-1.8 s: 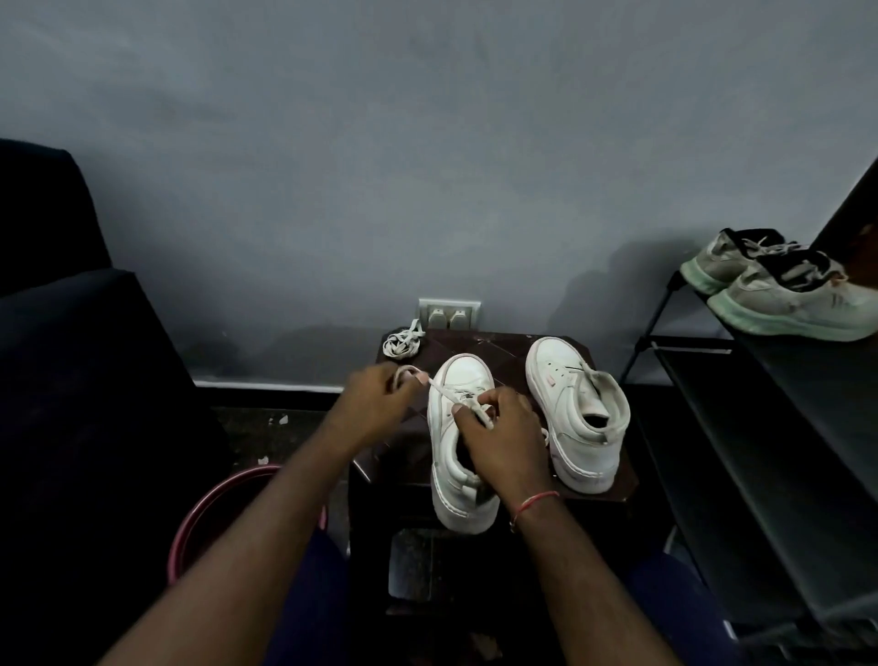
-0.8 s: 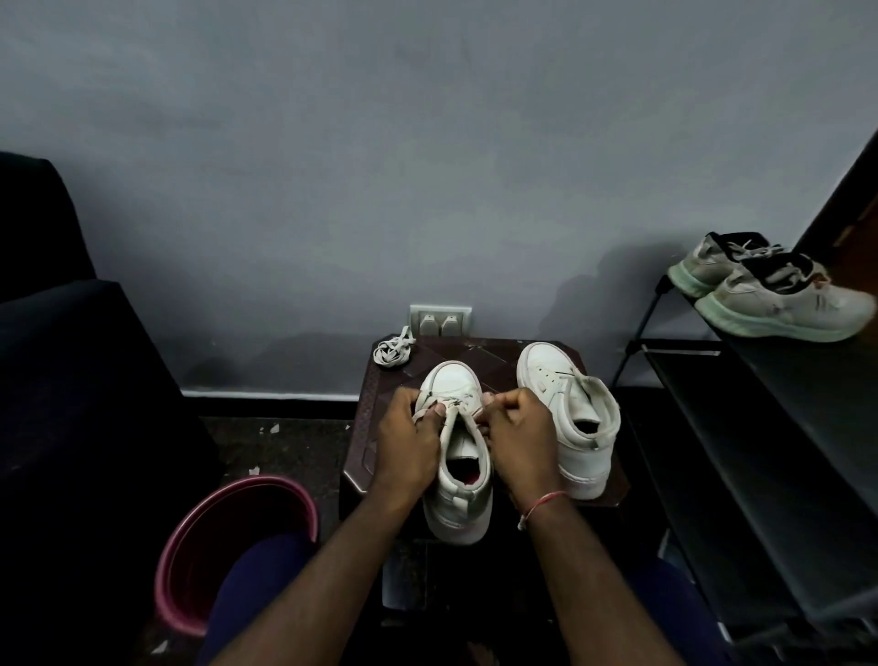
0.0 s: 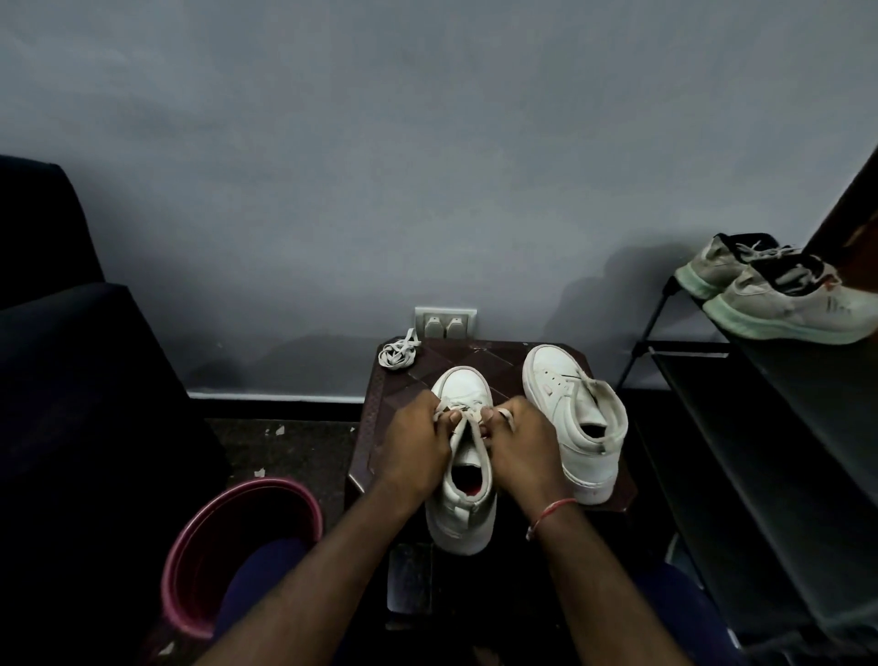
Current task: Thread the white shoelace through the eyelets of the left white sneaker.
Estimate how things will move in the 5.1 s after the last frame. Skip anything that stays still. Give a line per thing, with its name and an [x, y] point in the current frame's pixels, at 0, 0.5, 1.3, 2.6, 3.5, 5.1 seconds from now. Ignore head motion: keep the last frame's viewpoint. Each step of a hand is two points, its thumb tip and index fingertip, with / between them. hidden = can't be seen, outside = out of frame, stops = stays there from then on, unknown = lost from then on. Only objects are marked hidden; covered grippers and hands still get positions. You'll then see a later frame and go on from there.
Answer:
white shoelace: [462, 411] [457, 414] [462, 412] [457, 414] [456, 395] [407, 386]
left hand: [451, 406]/[440, 418] [450, 414]/[455, 425] [452, 405]/[453, 420] [443, 404]/[433, 423] [457, 394]/[464, 351] [419, 365]/[409, 347]
right hand: [487, 408]/[490, 424] [468, 421]/[467, 425] [471, 415]/[475, 423] [465, 409]/[472, 419] [469, 390]/[455, 380] unknown

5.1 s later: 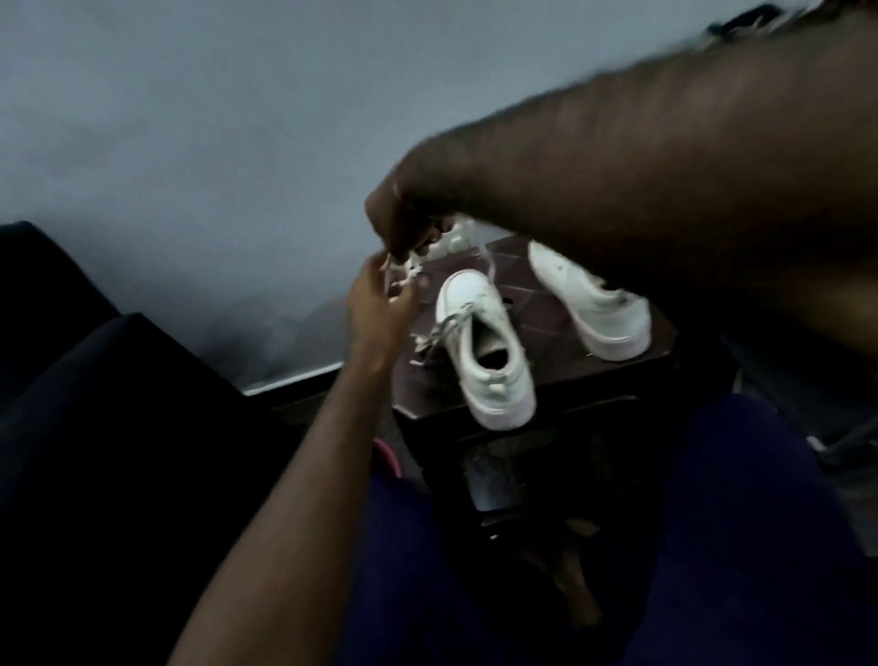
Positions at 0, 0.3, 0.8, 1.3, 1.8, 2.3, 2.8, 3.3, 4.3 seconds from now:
white shoelace: [416, 305] [423, 305] [442, 311] [399, 285] [430, 195] [518, 107] [446, 105] [428, 82] [461, 205]
left hand: [420, 281]/[405, 267] [389, 272]/[408, 282] [422, 356]/[419, 316] [377, 269]/[385, 282] [427, 185]/[426, 193] [538, 213]/[509, 193] [457, 53]/[443, 22] outside [473, 174]/[469, 187]

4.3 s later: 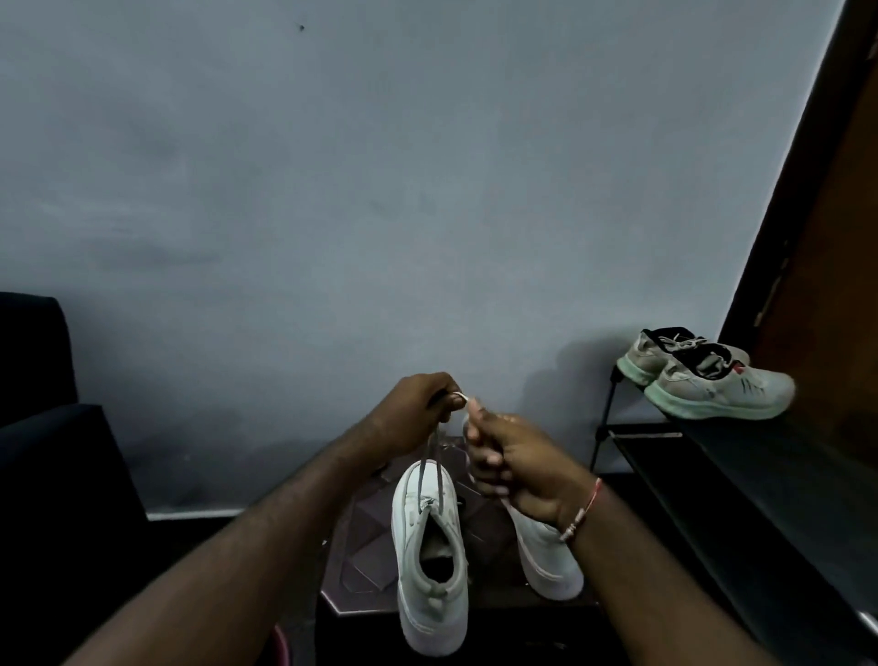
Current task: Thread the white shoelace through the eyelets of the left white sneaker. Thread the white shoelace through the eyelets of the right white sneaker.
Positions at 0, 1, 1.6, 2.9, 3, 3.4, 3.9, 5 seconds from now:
white high-top sneaker: [431, 553] [431, 553] [431, 553] [431, 553] [431, 553] [425, 549] [425, 549] [406, 511]
white shoelace: [444, 423] [441, 497] [437, 493] [418, 542] [416, 548] [410, 530] [420, 518] [397, 454]
left hand: [459, 398]/[454, 406] [443, 479]/[450, 481] [436, 480]/[438, 487] [427, 531]/[430, 529] [422, 529]/[429, 528] [420, 537]/[408, 515] [430, 529]/[414, 524] [366, 463]/[372, 459]
right hand: [470, 395]/[469, 437] [424, 432]/[447, 483] [430, 473]/[428, 468] [439, 585]/[424, 564] [439, 563]/[422, 556] [434, 556]/[428, 562] [431, 546]/[430, 497] [381, 521]/[383, 498]

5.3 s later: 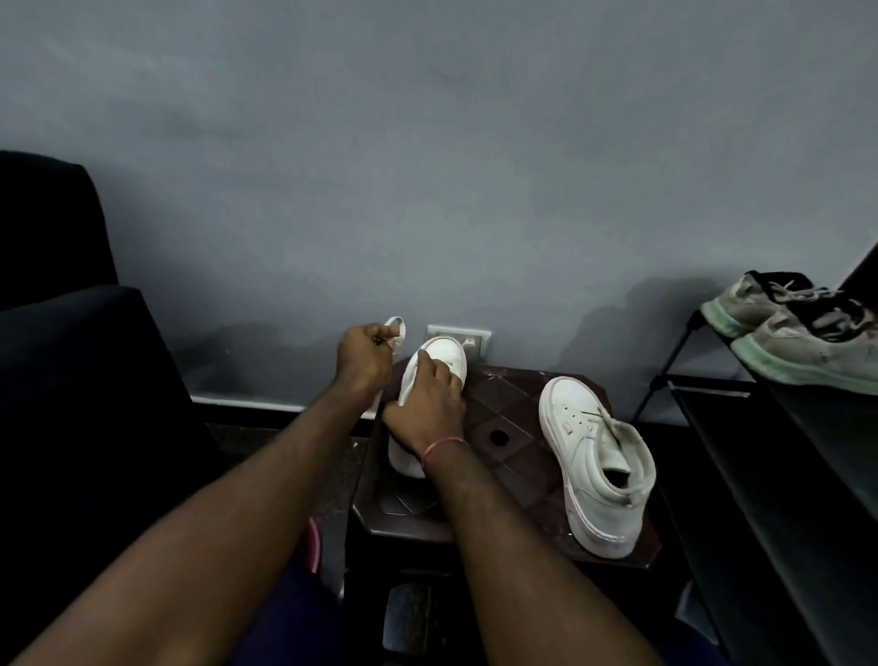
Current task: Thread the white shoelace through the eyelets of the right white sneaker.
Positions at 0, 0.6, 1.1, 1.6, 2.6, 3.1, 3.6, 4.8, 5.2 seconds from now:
white high-top sneaker: [597, 464] [603, 469] [528, 483] [535, 483] [535, 483] [536, 485] [517, 503] [509, 500] [508, 497]
white shoelace: [394, 332] [568, 379] [518, 432] [536, 407] [577, 394] [564, 412] [580, 422] [592, 424] [593, 417]
left hand: [394, 339]/[396, 334] [553, 399]/[573, 388] [511, 442]/[514, 436] [517, 391]/[523, 376] [527, 341]/[534, 345] [527, 451]/[530, 431] [496, 453]/[497, 438] [508, 429]/[509, 436] [502, 431]/[505, 444]
right hand: [390, 403]/[422, 355] [591, 415]/[607, 404] [521, 435]/[528, 423] [555, 388]/[549, 400] [588, 341]/[575, 336] [542, 425]/[541, 426] [583, 423]/[591, 432] [530, 434]/[533, 420] [521, 430]/[533, 418]

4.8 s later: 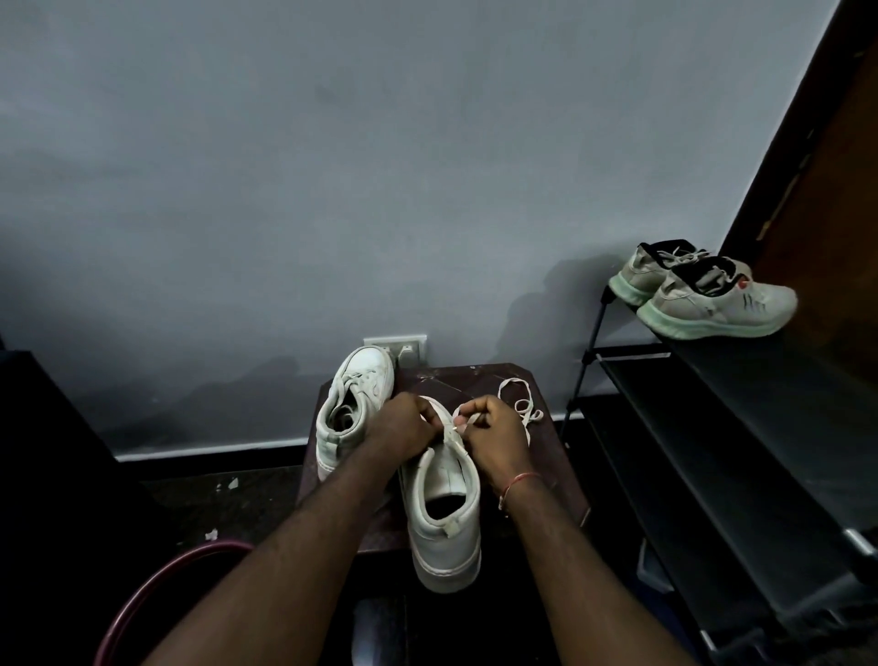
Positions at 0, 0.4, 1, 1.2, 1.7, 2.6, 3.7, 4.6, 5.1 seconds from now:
left hand: [438, 427]/[437, 434] [432, 430]/[434, 442] [431, 434]/[438, 440] [431, 435]/[438, 440] [454, 434]/[440, 442] [444, 444]/[459, 452] [426, 360]/[423, 376] [414, 439]/[402, 459] [399, 443]/[409, 458]
right hand: [460, 428]/[459, 414] [450, 426]/[458, 412] [461, 429]/[459, 408] [459, 429]/[464, 403] [469, 430]/[477, 407] [476, 448]/[482, 425] [448, 426]/[451, 400] [430, 407]/[428, 415] [436, 440]/[433, 445]

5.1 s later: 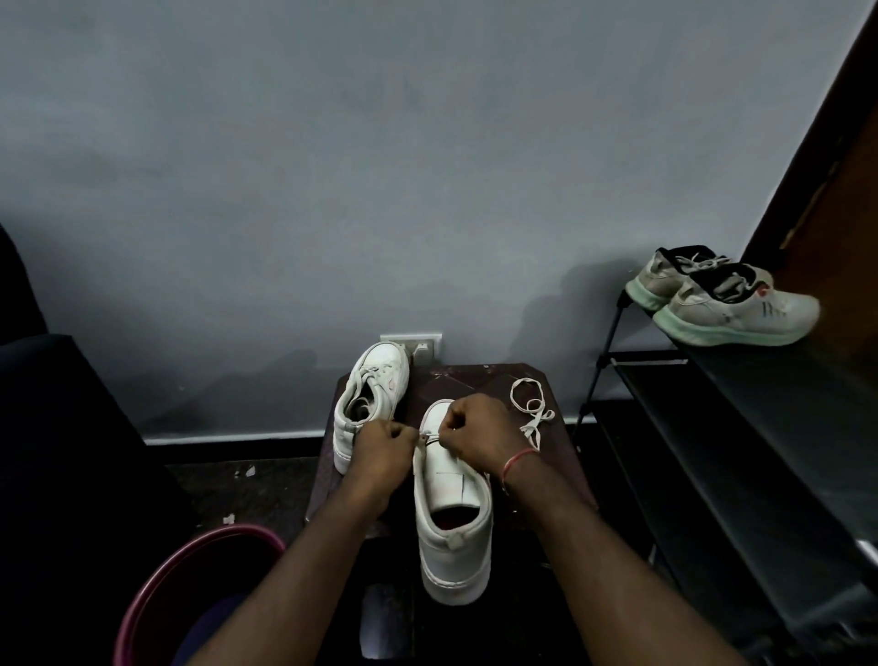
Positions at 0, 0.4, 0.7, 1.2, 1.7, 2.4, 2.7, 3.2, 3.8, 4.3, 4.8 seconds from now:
white shoelace: [528, 411] [528, 415] [527, 411] [522, 413] [525, 417] [518, 424] [527, 415] [454, 425] [495, 428] [492, 323] [448, 186]
left hand: [413, 435]/[422, 450] [411, 435]/[421, 451] [422, 427]/[422, 441] [393, 318]/[399, 333] [409, 431]/[412, 437] [443, 425]/[416, 436] [433, 430]/[408, 432] [374, 295]/[374, 313] [423, 355]/[409, 393] [434, 231]/[448, 255] [409, 21]/[399, 66]
right hand: [448, 433]/[446, 438] [428, 434]/[437, 442] [435, 431]/[439, 441] [426, 443]/[433, 443] [420, 443]/[428, 446] [460, 419]/[455, 418] [439, 447]/[435, 445] [440, 436]/[445, 456] [512, 471]/[512, 465] [464, 233]/[461, 230] [429, 38]/[429, 40]

